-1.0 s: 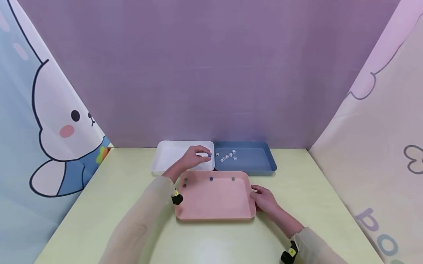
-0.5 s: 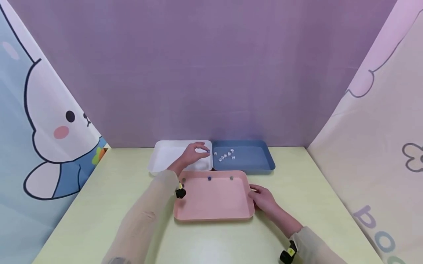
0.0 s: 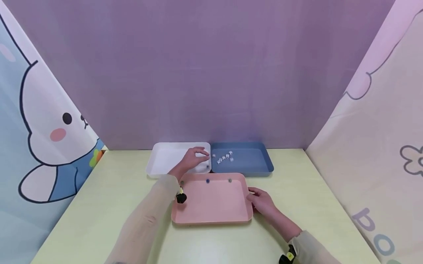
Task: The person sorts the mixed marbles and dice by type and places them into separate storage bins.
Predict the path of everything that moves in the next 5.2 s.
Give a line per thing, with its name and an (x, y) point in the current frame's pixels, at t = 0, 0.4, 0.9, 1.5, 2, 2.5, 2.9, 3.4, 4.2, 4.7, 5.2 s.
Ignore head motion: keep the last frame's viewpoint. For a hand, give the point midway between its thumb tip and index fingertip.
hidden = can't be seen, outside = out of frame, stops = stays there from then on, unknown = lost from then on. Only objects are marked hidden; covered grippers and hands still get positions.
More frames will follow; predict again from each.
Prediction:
pale green glass marble: (230, 180) (230, 180) (230, 180) (230, 180) (229, 180) (226, 177) (222, 175) (217, 171) (209, 159) stops
left hand: (208, 157) (208, 158) (216, 170) (227, 177) (228, 179) (227, 179) (227, 180) (218, 172) (209, 160) stops

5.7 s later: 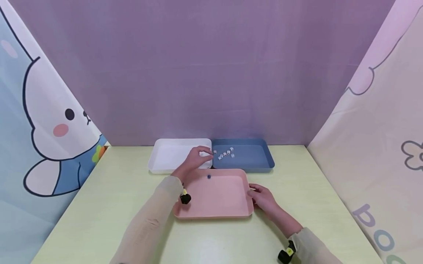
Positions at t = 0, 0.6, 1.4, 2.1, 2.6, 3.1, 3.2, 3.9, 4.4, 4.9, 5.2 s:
pale green glass marble: (212, 155) (156, 155) stops
dark blue glass marble: (209, 176) (209, 176) (209, 176) (209, 176) (212, 170) (212, 162) (212, 160) (210, 155) (209, 153) (208, 150) (186, 145)
left hand: (212, 156) (215, 165) (208, 177) (208, 176) (211, 172) (211, 163) (212, 161) (210, 156) (210, 154) (208, 151) (207, 149)

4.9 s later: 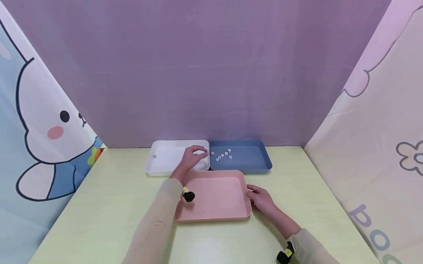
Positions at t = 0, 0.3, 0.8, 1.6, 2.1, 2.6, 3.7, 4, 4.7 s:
dark blue glass marble: (206, 152) (184, 147) (184, 147) (184, 147) (184, 147) (184, 147) (184, 147) hidden hidden
dark teal glass marble: (180, 185) (180, 185) (180, 185) (180, 185) (179, 186) (179, 187) (202, 164) (205, 157) (210, 154)
left hand: (206, 153) (205, 151) (205, 150) (185, 171) (177, 180) (176, 181) (201, 167) (205, 159) (209, 154)

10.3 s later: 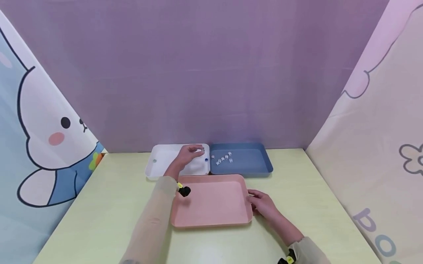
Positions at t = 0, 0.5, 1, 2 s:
green glass marble: (202, 150) (203, 152) (206, 166) (206, 166)
left hand: (202, 150) (203, 152) (201, 150) (181, 166)

